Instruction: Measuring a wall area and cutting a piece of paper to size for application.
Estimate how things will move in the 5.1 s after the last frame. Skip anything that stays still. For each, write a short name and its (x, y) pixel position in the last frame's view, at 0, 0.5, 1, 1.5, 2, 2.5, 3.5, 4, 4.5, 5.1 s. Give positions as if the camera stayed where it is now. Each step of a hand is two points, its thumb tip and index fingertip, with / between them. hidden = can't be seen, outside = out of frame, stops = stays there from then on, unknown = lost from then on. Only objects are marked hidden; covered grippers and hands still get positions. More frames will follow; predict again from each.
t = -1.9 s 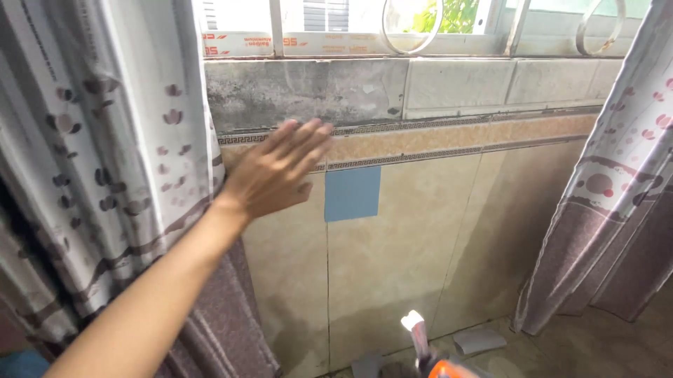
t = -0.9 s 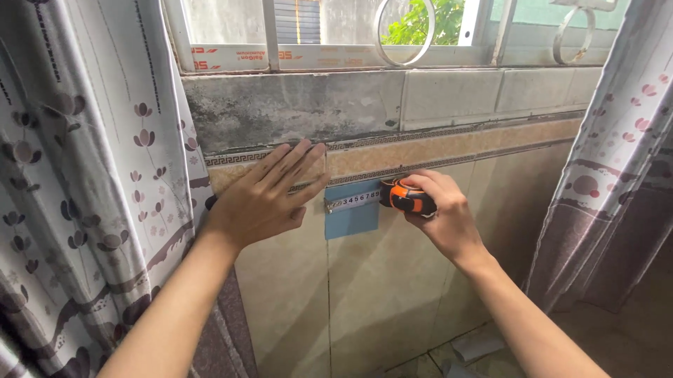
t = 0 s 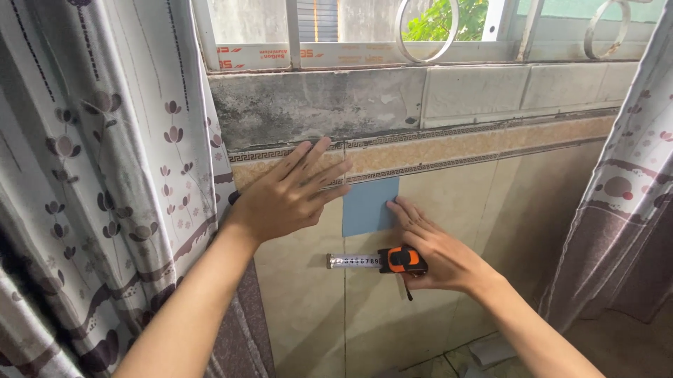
orange and black tape measure: (402, 260) (409, 257) (408, 261) (406, 258) (409, 259) (408, 261) (447, 244) (435, 204) (433, 193) (431, 194)
left hand: (319, 192)/(356, 180) (319, 195)/(355, 181) (323, 195)/(354, 183) (331, 216)/(357, 192) (322, 210)/(356, 192) (323, 210)/(357, 193) (321, 201)/(358, 170) (323, 202)/(352, 169) (322, 204)/(349, 169) (319, 198)/(348, 172)
right hand: (408, 273)/(408, 245) (415, 272)/(412, 246) (414, 276)/(409, 244) (412, 271)/(401, 241) (416, 275)/(403, 244) (416, 277)/(401, 246) (450, 264)/(446, 230) (433, 209)/(433, 185) (433, 199)/(430, 176) (430, 200)/(429, 176)

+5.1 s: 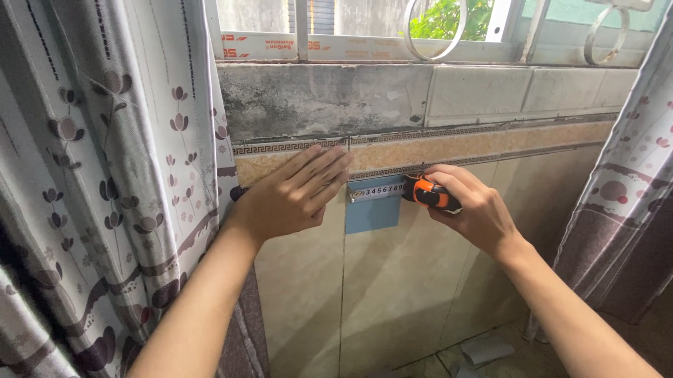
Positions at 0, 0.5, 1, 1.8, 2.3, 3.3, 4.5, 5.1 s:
orange and black tape measure: (430, 193) (429, 192) (429, 191) (431, 188) (429, 190) (427, 193) (430, 167) (421, 250)
left hand: (320, 196)/(349, 170) (320, 198)/(362, 183) (319, 195)/(361, 192) (319, 194)/(360, 188) (318, 195)/(357, 188) (319, 198)/(358, 189) (325, 209)/(355, 191) (324, 206)/(354, 189)
right hand: (429, 200)/(428, 176) (427, 201)/(428, 177) (427, 200)/(427, 175) (426, 199)/(428, 174) (427, 200)/(426, 175) (425, 202)/(428, 178) (438, 176)/(422, 164) (400, 252)/(425, 246)

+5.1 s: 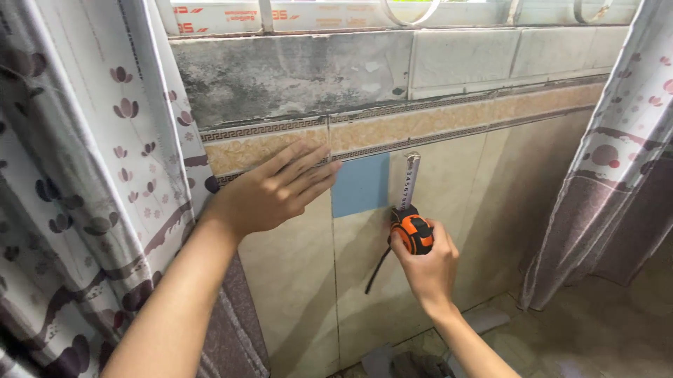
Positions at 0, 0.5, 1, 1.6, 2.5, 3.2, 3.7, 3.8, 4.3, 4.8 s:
orange and black tape measure: (412, 231) (400, 228) (400, 228) (401, 234) (399, 229) (398, 226) (397, 225) (398, 227) (398, 229) (419, 285)
left hand: (307, 192)/(338, 172) (304, 191)/(335, 171) (305, 188)/(332, 168) (305, 186)/(331, 169) (302, 188)/(331, 166) (303, 188)/(329, 167) (303, 190)/(329, 169) (302, 188)/(329, 168) (302, 191)/(331, 169) (306, 209)/(338, 203)
right hand: (391, 235)/(417, 227) (384, 235)/(410, 225) (385, 235)/(408, 225) (386, 239)/(410, 227) (384, 234)/(407, 224) (384, 231)/(407, 220) (383, 231)/(406, 223) (383, 232)/(406, 223) (383, 234)/(407, 223) (400, 289)/(426, 275)

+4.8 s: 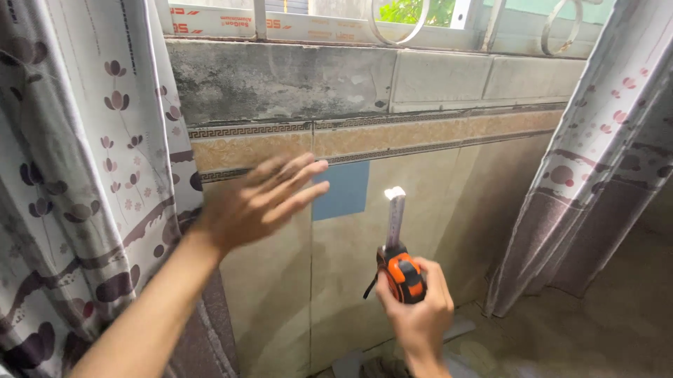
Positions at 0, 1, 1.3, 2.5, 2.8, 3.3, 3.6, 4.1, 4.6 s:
orange and black tape measure: (402, 275) outside outside outside outside outside outside outside outside
left hand: (295, 197)/(328, 191) outside outside outside outside outside outside outside outside
right hand: (384, 279)/(409, 265) outside outside outside outside outside outside outside outside

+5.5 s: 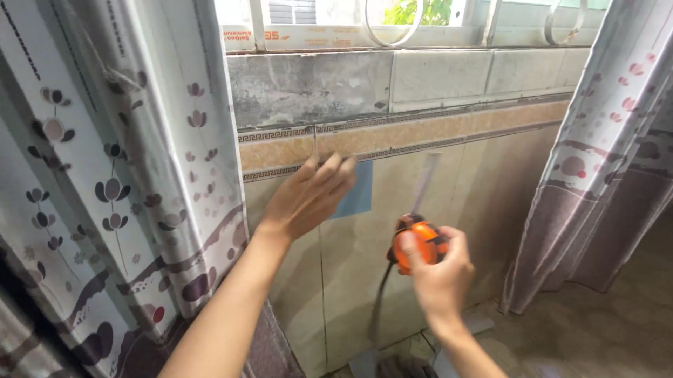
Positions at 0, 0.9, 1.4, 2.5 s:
orange and black tape measure: (417, 244) (383, 238) (380, 237) outside
left hand: (335, 186)/(352, 166) (338, 210)/(357, 175) (339, 210)/(358, 178) outside
right hand: (406, 241)/(437, 234) (369, 240)/(394, 232) (366, 240)/(391, 232) outside

